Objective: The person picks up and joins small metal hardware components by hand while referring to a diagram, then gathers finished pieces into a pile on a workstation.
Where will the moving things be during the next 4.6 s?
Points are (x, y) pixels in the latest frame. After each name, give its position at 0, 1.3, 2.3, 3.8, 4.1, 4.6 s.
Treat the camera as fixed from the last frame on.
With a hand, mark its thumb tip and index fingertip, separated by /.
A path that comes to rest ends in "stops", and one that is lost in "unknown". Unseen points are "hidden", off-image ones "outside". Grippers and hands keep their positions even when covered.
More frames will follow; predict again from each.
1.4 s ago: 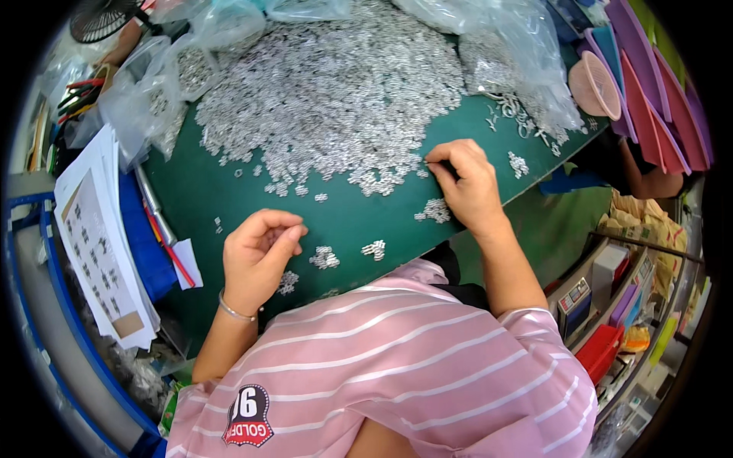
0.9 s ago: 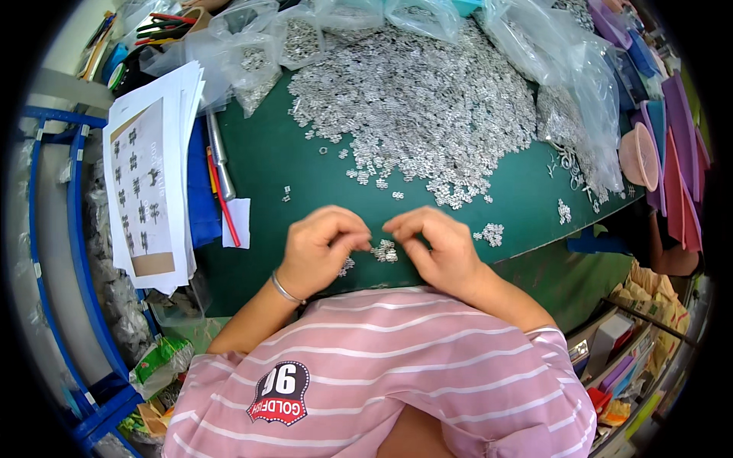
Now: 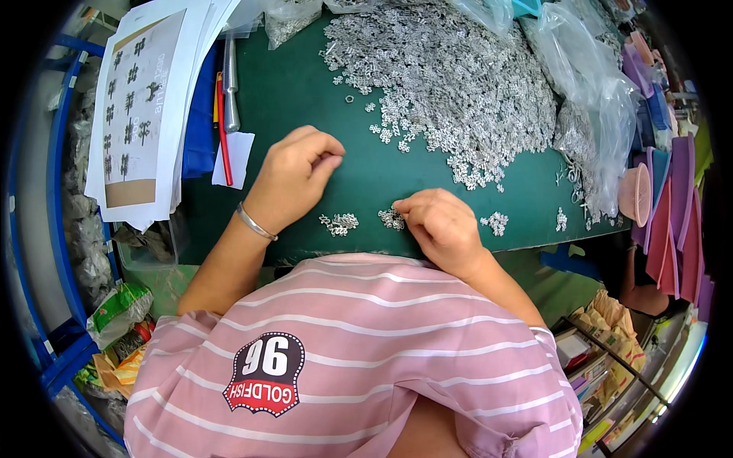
left hand: (333, 157)/(335, 151) (360, 150)/(368, 144) (352, 166)/(357, 161) (384, 173)/(402, 160) (381, 174)/(394, 161) (371, 164)/(383, 154)
right hand: (408, 215)/(413, 218) (409, 201)/(405, 198) (412, 209)/(412, 205) (449, 181)/(447, 174) (438, 177)/(442, 175) (436, 162)/(438, 159)

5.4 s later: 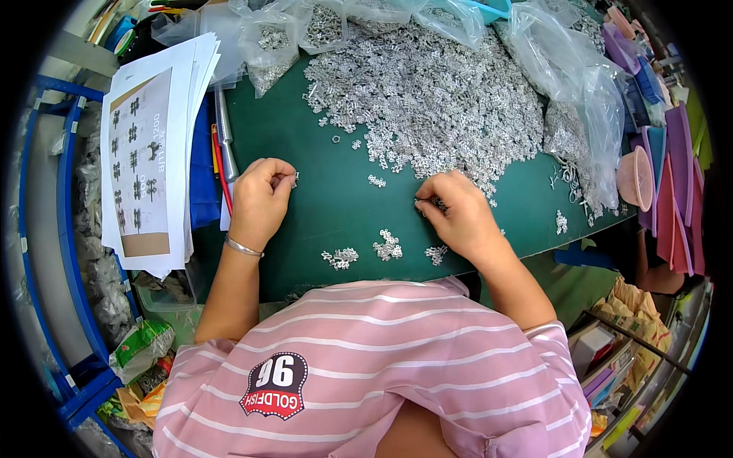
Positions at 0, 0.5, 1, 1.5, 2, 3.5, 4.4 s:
small silver metal charm: hidden (449, 180) (574, 224) hidden hidden hidden hidden
left hand: (290, 177)/(288, 174) (372, 203)/(376, 197) (359, 206)/(361, 202) (365, 213)/(368, 209) (393, 238)/(396, 216) (417, 223)/(425, 215) (415, 202)/(423, 199)
right hand: (424, 201)/(430, 197) (458, 179)/(462, 178) (577, 221)/(580, 220) (498, 210)/(495, 203) (450, 231)/(452, 228) (462, 220)/(461, 215) (452, 210)/(456, 206)

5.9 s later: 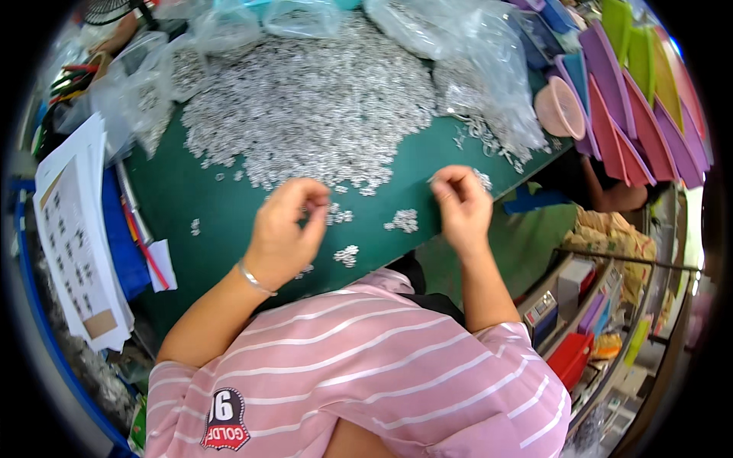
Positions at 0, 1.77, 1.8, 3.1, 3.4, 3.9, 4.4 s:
small silver metal charm: hidden (350, 220) (350, 219) (349, 218) (491, 168) hidden hidden
small silver metal charm: hidden hidden hidden hidden hidden (370, 189) (343, 220)
left hand: (322, 207)/(322, 193) (344, 221)/(345, 214) (345, 221)/(346, 215) (343, 223)/(338, 205) (318, 222)/(321, 211) (318, 207)/(321, 199) (331, 225)/(331, 218)
right hand: (436, 184)/(437, 178) (359, 221)/(357, 217) (358, 222)/(357, 218) (360, 212)/(361, 206) (492, 169)/(494, 165) (379, 189)/(377, 180) (354, 219)/(349, 214)

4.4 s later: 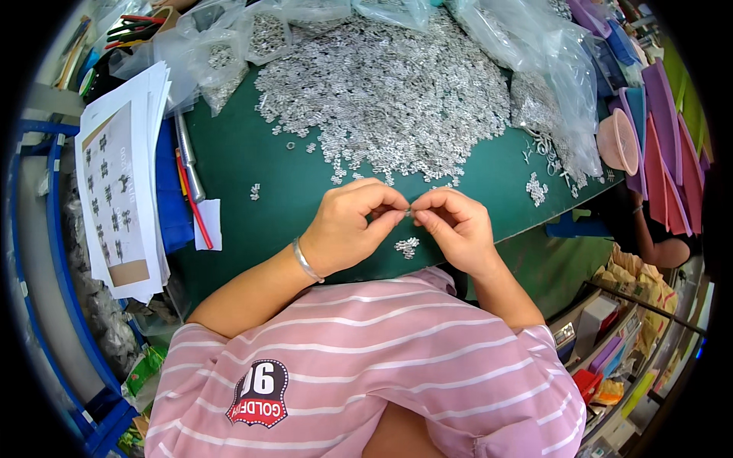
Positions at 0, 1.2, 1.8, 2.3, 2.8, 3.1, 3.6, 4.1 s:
left hand: (397, 214)/(399, 207) (367, 185)/(370, 179) (361, 186)/(363, 182) (359, 195)/(364, 187) (358, 199)/(359, 189) (372, 234)/(370, 227) (350, 228)/(351, 223) (344, 200)/(349, 195)
right hand: (420, 213)/(416, 206) (468, 183)/(466, 177) (459, 206)/(460, 199) (474, 206)/(474, 202) (447, 189)/(447, 184) (396, 220)/(395, 214) (405, 202)/(405, 199) (408, 207)/(405, 199)

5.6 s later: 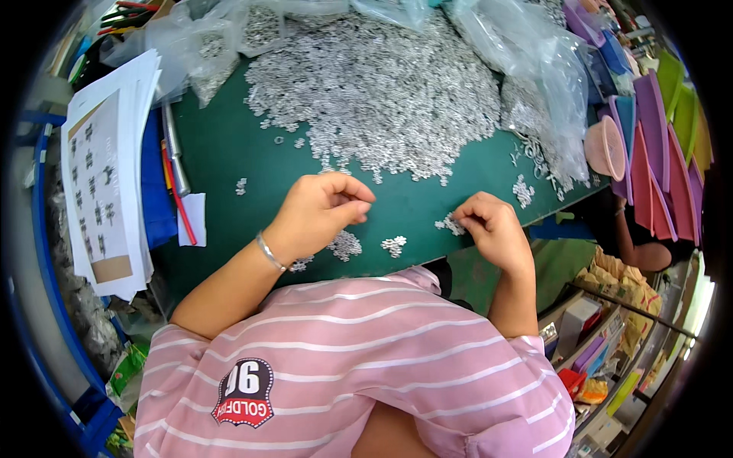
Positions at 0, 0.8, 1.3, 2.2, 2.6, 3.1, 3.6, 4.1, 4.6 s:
small silver metal charm: (371, 204) (245, 183) (242, 182) hidden hidden hidden hidden hidden hidden
small silver metal charm: hidden hidden hidden hidden hidden hidden (333, 182) (330, 192) (353, 239)
left hand: (364, 206)/(367, 199) (235, 184)/(239, 175) (274, 240)/(279, 235) (283, 224)/(279, 218) (330, 178)/(337, 162) (325, 181)/(326, 176) (323, 186)/(329, 176) (325, 190)/(328, 186) (345, 238)/(348, 232)
right hand: (464, 220)/(459, 216) (433, 184)/(423, 177) (381, 215)/(371, 206) (370, 176)/(358, 168) (347, 187)/(351, 183) (369, 187)/(367, 181) (343, 198)/(345, 191) (362, 216)/(360, 210) (356, 180)/(359, 178)

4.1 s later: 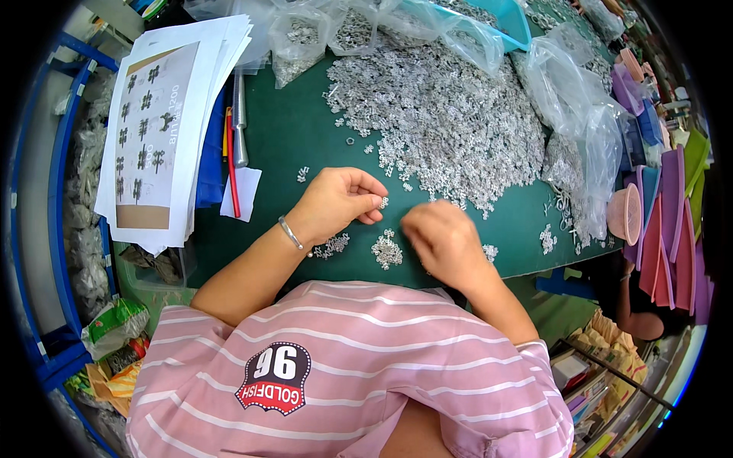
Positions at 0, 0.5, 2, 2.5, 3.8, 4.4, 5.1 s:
small silver metal charm: (384, 202) (395, 250) hidden hidden hidden hidden hidden
small silver metal charm: hidden hidden (361, 187) (358, 188) (373, 196) (339, 242) hidden
left hand: (380, 198)/(383, 195) (387, 247)/(392, 242) (347, 178)/(365, 168) (353, 192)/(358, 179) (369, 196)/(369, 189) (330, 238)/(332, 234) (388, 199)/(394, 190)
right hand: (409, 230)/(409, 225) (409, 197)/(414, 195) (399, 199)/(386, 178) (401, 186)/(395, 172) (428, 220)/(429, 217) (427, 206)/(425, 201) (429, 205)/(424, 196)

